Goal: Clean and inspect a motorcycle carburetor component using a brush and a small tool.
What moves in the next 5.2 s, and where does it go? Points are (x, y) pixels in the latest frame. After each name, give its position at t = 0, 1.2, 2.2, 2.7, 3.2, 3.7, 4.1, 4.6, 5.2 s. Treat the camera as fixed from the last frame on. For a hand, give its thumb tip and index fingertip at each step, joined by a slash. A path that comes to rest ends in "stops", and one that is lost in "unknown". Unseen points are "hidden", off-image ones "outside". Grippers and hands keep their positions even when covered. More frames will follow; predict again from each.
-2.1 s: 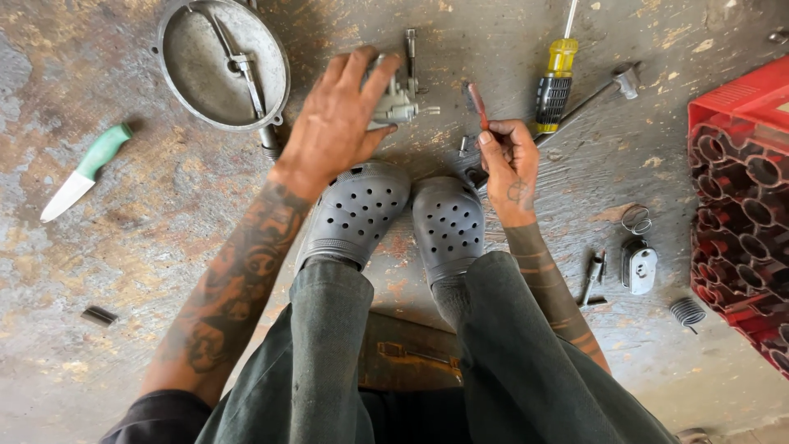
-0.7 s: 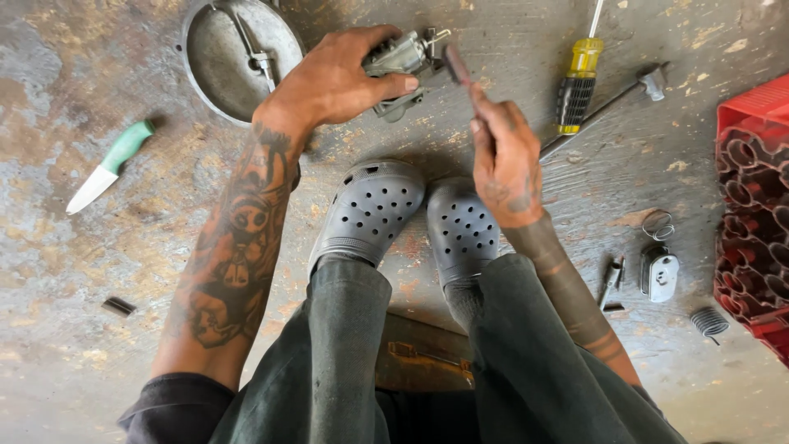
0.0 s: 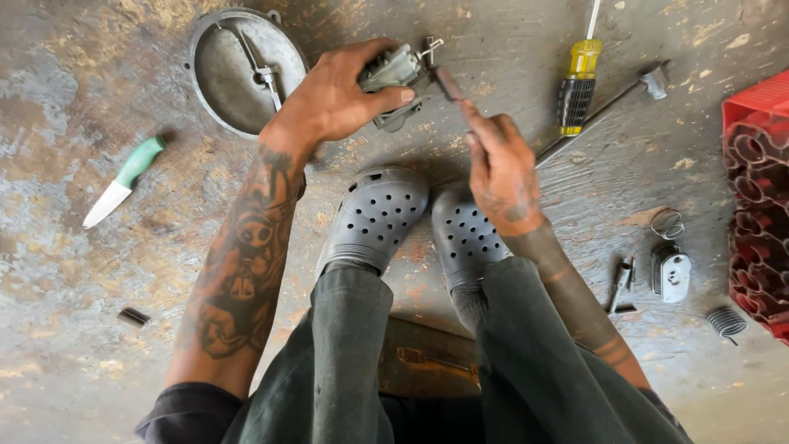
silver metal carburetor: (396, 84) (394, 86) (395, 91) (395, 89) (398, 93) (395, 93) (392, 96) (395, 98) (384, 104)
red toothbrush: (455, 94) (444, 87) (471, 99) (438, 96) (436, 92) (424, 95) (421, 86) (478, 136) (488, 114)
left hand: (407, 100)/(397, 49) (408, 96)/(383, 49) (405, 106)/(388, 59) (404, 106)/(390, 61) (408, 111)/(392, 63) (404, 109)/(397, 67) (402, 116)/(394, 68) (398, 127)/(391, 58) (378, 136)/(404, 116)
right hand: (470, 131)/(463, 104) (461, 127)/(450, 92) (482, 134)/(476, 101) (458, 137)/(449, 105) (449, 134)/(444, 100) (441, 138)/(435, 106) (436, 132)/(430, 98) (481, 176)/(485, 140) (464, 139)/(476, 114)

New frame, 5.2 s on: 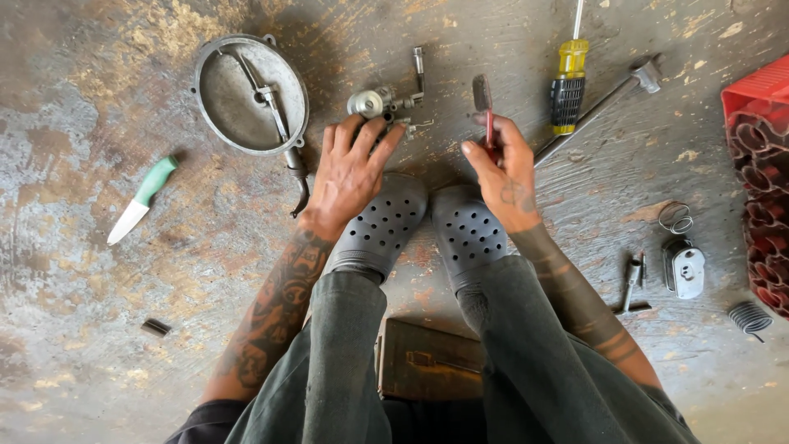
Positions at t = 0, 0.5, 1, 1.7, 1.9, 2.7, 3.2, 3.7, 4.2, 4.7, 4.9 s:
silver metal carburetor: (382, 111) (397, 122) (389, 133) (382, 143) stops
red toothbrush: (487, 116) (447, 103) (441, 109) (440, 110) (439, 113) (444, 109) (447, 111) (457, 112) (450, 124) (431, 124) (418, 112)
left hand: (377, 142)/(403, 122) (400, 158)/(395, 69) (404, 157)/(379, 90) (400, 163)/(360, 109) (401, 168)/(364, 112) (390, 165)/(357, 116) stops
right hand: (464, 142)/(475, 117) (437, 129)/(442, 133) (440, 140)/(444, 138) (436, 140)/(436, 139) (439, 139)/(439, 136) (447, 135)/(459, 137) (451, 135)/(460, 142) (470, 150)/(467, 111) (460, 163)/(458, 121) (445, 162)/(439, 126) (442, 137)/(409, 93)

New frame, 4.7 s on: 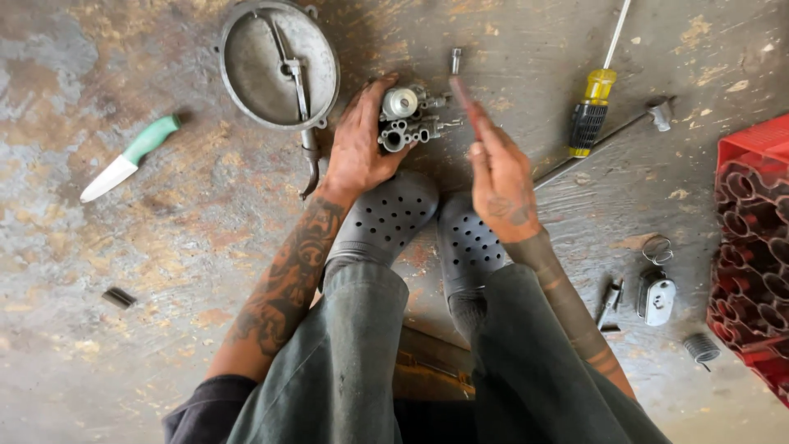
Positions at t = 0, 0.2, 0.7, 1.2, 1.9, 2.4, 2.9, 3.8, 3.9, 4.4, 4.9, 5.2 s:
red toothbrush: (466, 105) (455, 90) (417, 78) (461, 115) (463, 118) (442, 103) (449, 113) (444, 115) (445, 111) (443, 119) (451, 111) (442, 112)
right hand: (474, 147)/(473, 108) (471, 120)/(453, 68) (443, 113)/(431, 69) (481, 149)/(473, 105) (483, 156)/(476, 110) (460, 141)/(451, 97) (453, 147)/(444, 109) (445, 148)/(440, 111) (448, 145)/(441, 108) (446, 155)/(439, 116) (459, 150)/(453, 109) (448, 150)/(443, 106)

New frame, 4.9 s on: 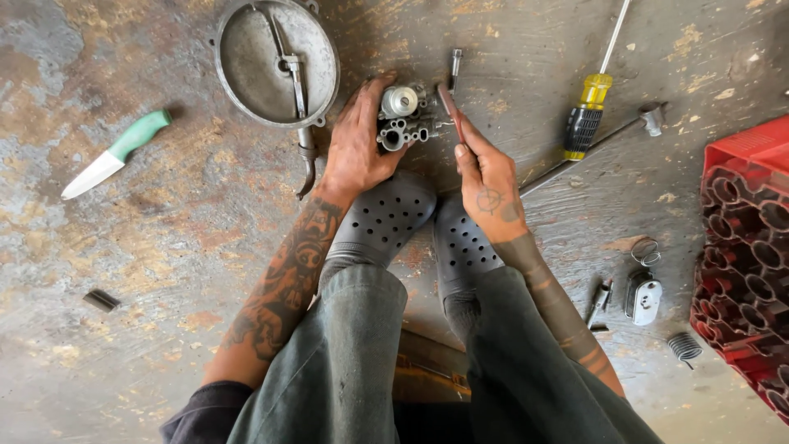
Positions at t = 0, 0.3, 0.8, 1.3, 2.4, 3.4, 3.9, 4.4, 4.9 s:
red toothbrush: (454, 113) (446, 115) (440, 113) (417, 116) (407, 100) (403, 115) (417, 129) (448, 136) (477, 132)
right hand: (461, 154)/(456, 112) (451, 153)/(447, 109) (458, 155)/(448, 113) (439, 153)/(429, 111) (438, 140)/(423, 106) (434, 141)/(424, 120) (444, 156)/(436, 137) (473, 165)/(464, 140) (497, 162)/(488, 140)

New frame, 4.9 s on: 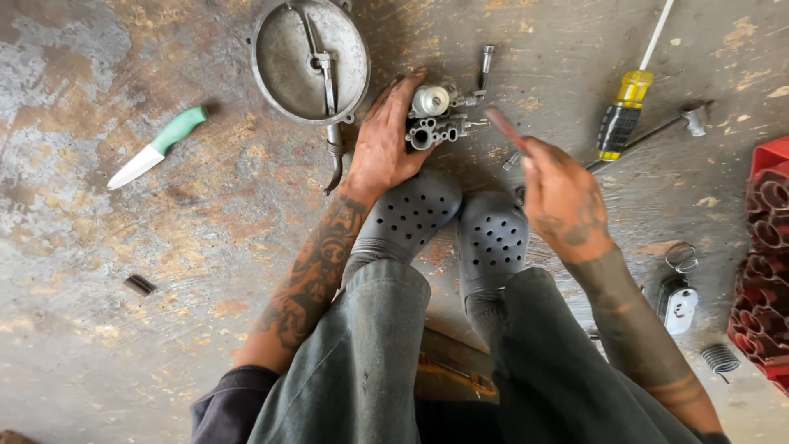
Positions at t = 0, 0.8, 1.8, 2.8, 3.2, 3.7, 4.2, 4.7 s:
silver metal carburetor: (435, 116) (490, 136) (523, 108) (528, 111) (507, 87) outside hidden hidden
red toothbrush: (510, 133) (551, 133) (624, 184) outside outside hidden hidden hidden
left hand: (437, 138)/(420, 77) (359, 75)/(503, 58) (535, 89)/(524, 118) (500, 136)/(524, 25) (485, 108)/(521, 62) unknown
right hand: (531, 164)/(522, 141) (560, 165)/(563, 152) (605, 218)/(623, 199) outside outside unknown

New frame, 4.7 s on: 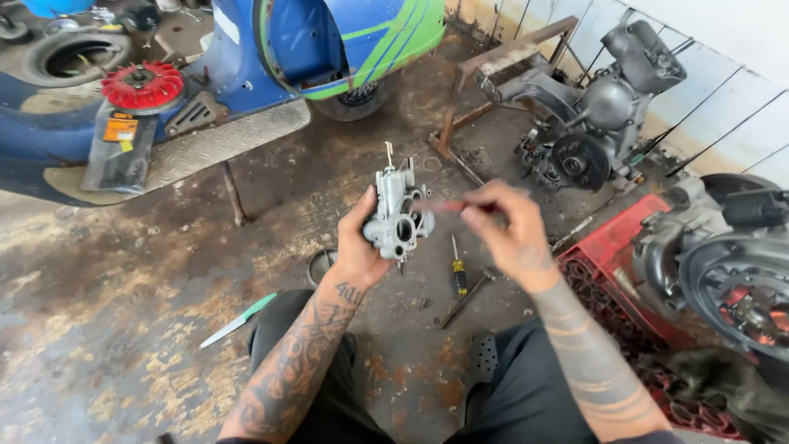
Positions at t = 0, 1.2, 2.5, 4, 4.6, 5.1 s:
silver metal carburetor: (397, 216) (408, 212) (420, 220) (405, 210) (405, 212) (410, 218)
red toothbrush: (446, 206) (432, 234) (476, 230) (455, 229) (454, 219) (452, 223)
left hand: (367, 185)/(393, 194) (385, 171)/(416, 186) (421, 213)/(425, 190) (397, 200)/(406, 173) (380, 188)/(413, 168) (391, 188)/(413, 174)
right hand: (460, 211)/(464, 204) (452, 231)/(454, 223) (504, 228)/(505, 233) (476, 236)/(474, 249) (471, 226)/(471, 226) (474, 225)/(474, 218)

